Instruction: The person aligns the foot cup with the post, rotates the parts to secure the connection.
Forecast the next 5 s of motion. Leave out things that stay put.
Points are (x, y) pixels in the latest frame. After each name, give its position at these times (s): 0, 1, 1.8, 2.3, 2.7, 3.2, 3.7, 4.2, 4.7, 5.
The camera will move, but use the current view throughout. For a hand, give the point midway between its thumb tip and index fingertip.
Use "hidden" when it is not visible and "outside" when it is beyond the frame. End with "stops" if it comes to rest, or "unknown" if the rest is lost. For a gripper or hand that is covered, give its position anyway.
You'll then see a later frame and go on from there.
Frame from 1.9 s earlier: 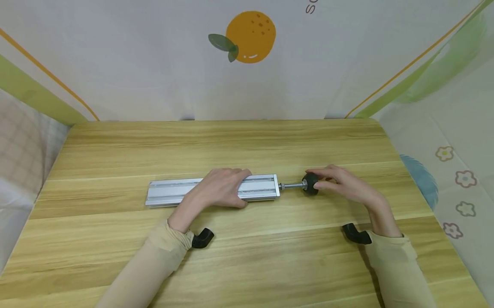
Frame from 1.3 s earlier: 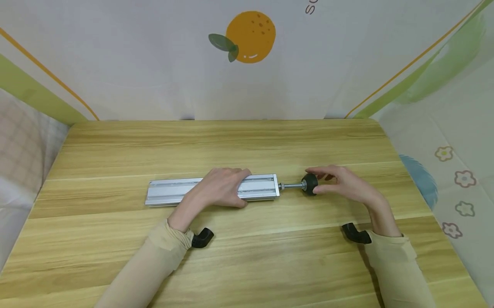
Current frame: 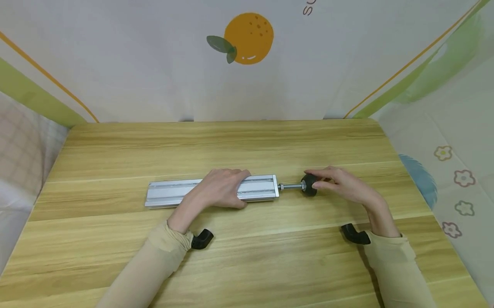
right hand: (306, 178) (305, 183) (307, 187) (306, 186) (306, 180) (307, 186) (306, 188) (305, 180) (304, 179) (303, 189)

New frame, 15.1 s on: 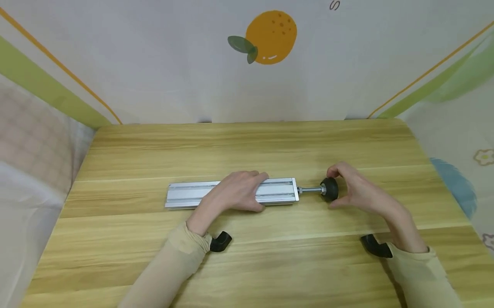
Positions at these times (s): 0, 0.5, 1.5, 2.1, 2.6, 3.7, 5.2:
right hand: (326, 193) (326, 187) (327, 193) (326, 183) (325, 184) (325, 185) (324, 190)

